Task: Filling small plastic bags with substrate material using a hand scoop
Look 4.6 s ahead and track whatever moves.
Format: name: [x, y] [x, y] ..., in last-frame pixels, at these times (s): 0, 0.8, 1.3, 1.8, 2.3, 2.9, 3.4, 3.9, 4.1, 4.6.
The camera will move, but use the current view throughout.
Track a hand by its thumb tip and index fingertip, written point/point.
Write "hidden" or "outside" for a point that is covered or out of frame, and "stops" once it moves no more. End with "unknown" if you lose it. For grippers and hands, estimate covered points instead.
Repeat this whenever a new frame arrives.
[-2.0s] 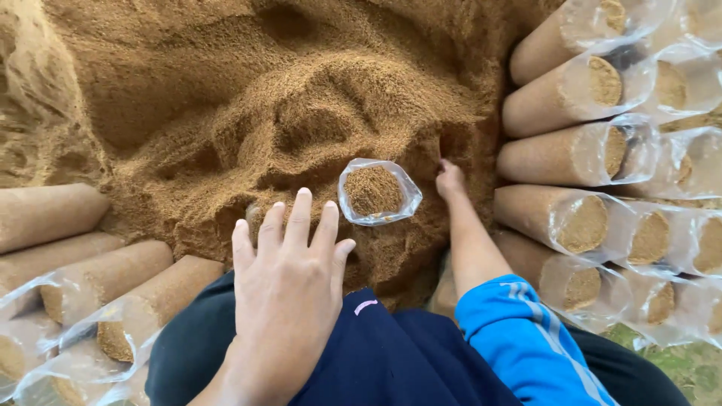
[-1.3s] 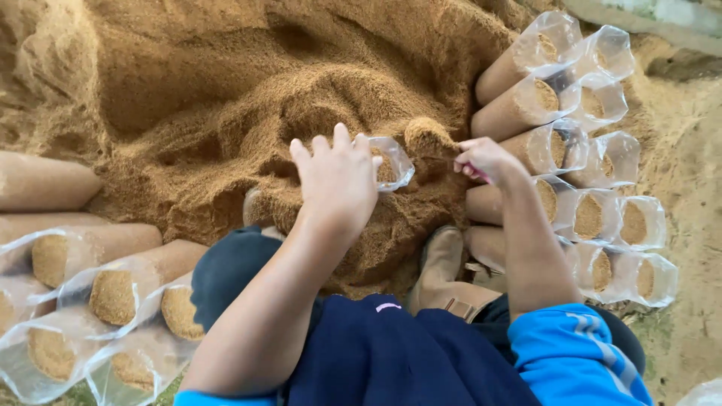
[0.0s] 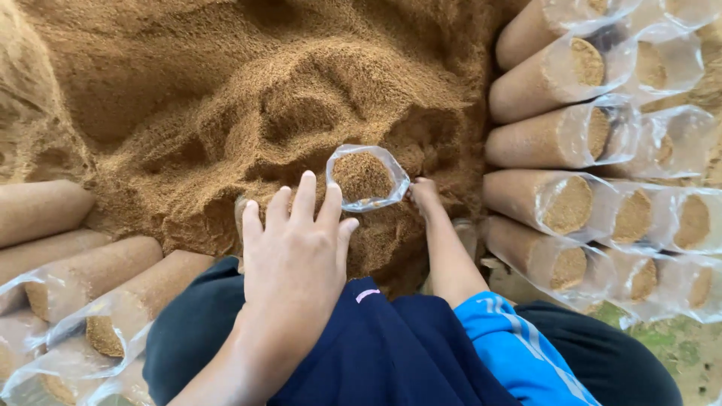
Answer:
clear plastic bag of substrate: [364, 177] [364, 177] [364, 177] [364, 177] [364, 177] [368, 165] [352, 151] [367, 161] [361, 162] [360, 172]
pink plastic scoop: [452, 181] [443, 140] [394, 151] [456, 164] [409, 157] [436, 140] [371, 154] [444, 174] stops
left hand: [348, 225]/[329, 184] [356, 194]/[336, 170] [349, 200]/[325, 180] [324, 252]/[303, 212] [350, 227]/[329, 188] [360, 219]/[360, 210] [364, 197]/[363, 195] [350, 174]/[328, 163] [338, 182]/[329, 178] [329, 186]/[323, 179]
right hand: [413, 190]/[414, 185] [466, 161]/[459, 159] [395, 158]/[400, 154] [470, 175]/[469, 175] [419, 174]/[412, 163] [463, 156]/[458, 162] [387, 170]/[391, 166] [390, 149]/[394, 137] [384, 136]/[387, 137] [387, 154]/[393, 153]

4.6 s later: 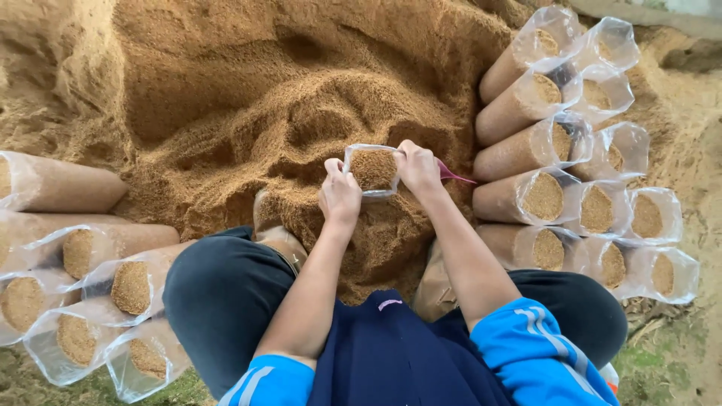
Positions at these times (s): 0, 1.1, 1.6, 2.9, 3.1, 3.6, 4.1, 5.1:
left hand: [348, 174]/[343, 168] [360, 172]/[358, 165] [361, 169]/[360, 159] [362, 172]/[360, 164] [363, 171]/[362, 162] [360, 169]/[361, 161] stops
right hand: [395, 155]/[399, 157] [376, 164]/[372, 163] [370, 184]/[364, 183] [386, 159]/[384, 159] [376, 157]/[372, 158] [371, 185]/[368, 186] [383, 154]/[381, 151] [381, 184]/[376, 186]

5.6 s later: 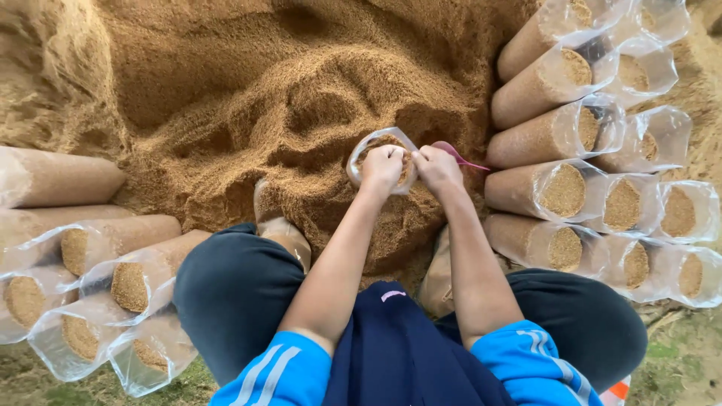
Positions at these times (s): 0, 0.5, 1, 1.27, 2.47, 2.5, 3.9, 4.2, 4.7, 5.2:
left hand: [404, 153]/[409, 157] [397, 147]/[404, 154] [378, 140]/[384, 141] [394, 167]/[398, 168] [387, 157]/[396, 159] [385, 152]/[392, 154] [385, 172]/[388, 175] [379, 165]/[372, 160] [367, 178]/[353, 154] [369, 181]/[356, 156]
right hand: [410, 155]/[415, 166] [411, 159]/[411, 168] [411, 161]/[409, 170] [409, 159]/[409, 169] [414, 158]/[410, 168] [413, 157]/[410, 168] [409, 158]/[406, 167] [410, 158]/[410, 166] [366, 187]/[361, 187] [369, 162]/[362, 165]

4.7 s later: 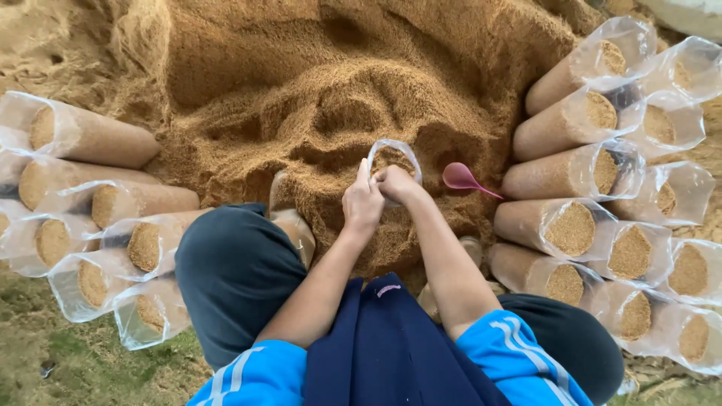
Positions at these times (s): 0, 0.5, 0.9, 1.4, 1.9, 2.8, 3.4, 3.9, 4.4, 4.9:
pink plastic scoop: [464, 178] [464, 178] [464, 178] [464, 178] [461, 175] [481, 137] [439, 162] [454, 143] [461, 152] [450, 196]
left hand: [375, 183]/[367, 159] [377, 186]/[370, 162] [382, 189]/[370, 163] [382, 177]/[384, 156] [384, 123]/[361, 116] [367, 160]/[360, 136] [379, 160]/[373, 141] [388, 156]/[383, 144] [381, 160]/[377, 144] [382, 161]/[372, 142]
right hand: [377, 194]/[373, 193] [384, 172]/[378, 173] [397, 156]/[398, 152] [427, 165]/[438, 159] [467, 171]/[467, 172] [485, 151]/[487, 141] [450, 181]/[450, 173] [463, 174]/[462, 155] [462, 179]/[465, 168] [446, 208]/[450, 206]

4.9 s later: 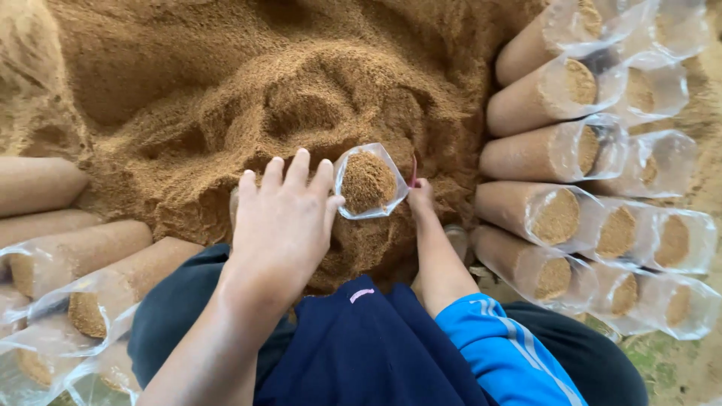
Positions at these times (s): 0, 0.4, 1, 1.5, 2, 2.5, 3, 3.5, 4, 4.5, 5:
clear plastic bag of substrate: [368, 182] [368, 182] [368, 182] [368, 182] [368, 182] [368, 182] [379, 170] [381, 159] [404, 210] [396, 228] [399, 231]
pink plastic scoop: [413, 169] [409, 151] [405, 147] [437, 135] [400, 141] [419, 136] [404, 161] [417, 132] [439, 180] [440, 225] [446, 204]
left hand: [338, 195]/[322, 165] [346, 182]/[332, 156] [353, 171]/[342, 150] [329, 201]/[317, 170] [339, 207]/[321, 167] [360, 195]/[349, 170] [359, 182]/[366, 173] [353, 177]/[363, 159] [370, 237]/[383, 206] [366, 223]/[371, 202] [374, 237]/[372, 198]
right hand: [411, 184]/[414, 180] [413, 171]/[424, 161] [407, 183]/[409, 164] [444, 158]/[448, 149] [406, 168]/[409, 154] [433, 168]/[435, 145] [425, 181]/[423, 170] [412, 162]/[414, 153] [432, 207]/[433, 201] [449, 242]/[456, 219] [427, 231]/[440, 222]

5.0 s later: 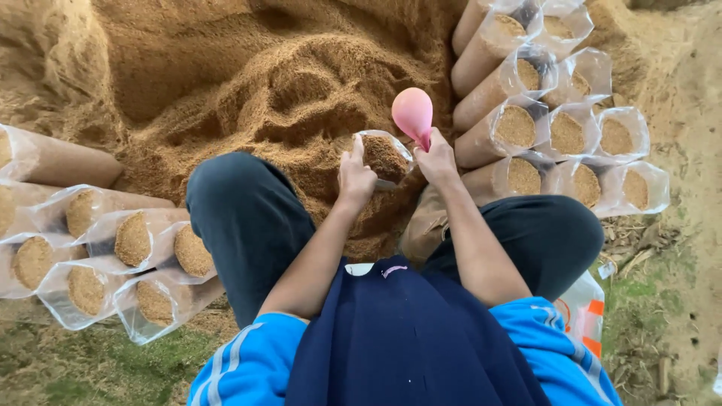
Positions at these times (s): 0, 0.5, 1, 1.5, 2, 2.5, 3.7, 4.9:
pink plastic scoop: [415, 118] [413, 135] [397, 161] [390, 166] [392, 153] [415, 126] [418, 115] [428, 120]
left hand: [368, 169]/[360, 136] [366, 170]/[361, 135] [369, 171]/[367, 135] [361, 172]/[366, 134] [365, 172]/[370, 136] [366, 172]/[375, 149] [358, 150]/[356, 152] [372, 167]/[366, 152]
right hand: [408, 149]/[417, 143] [408, 158]/[417, 146] [410, 175]/[407, 155] [403, 168]/[401, 158] [408, 162]/[407, 155] [412, 148]/[422, 141] [404, 144]/[409, 145] [416, 150]/[418, 151]

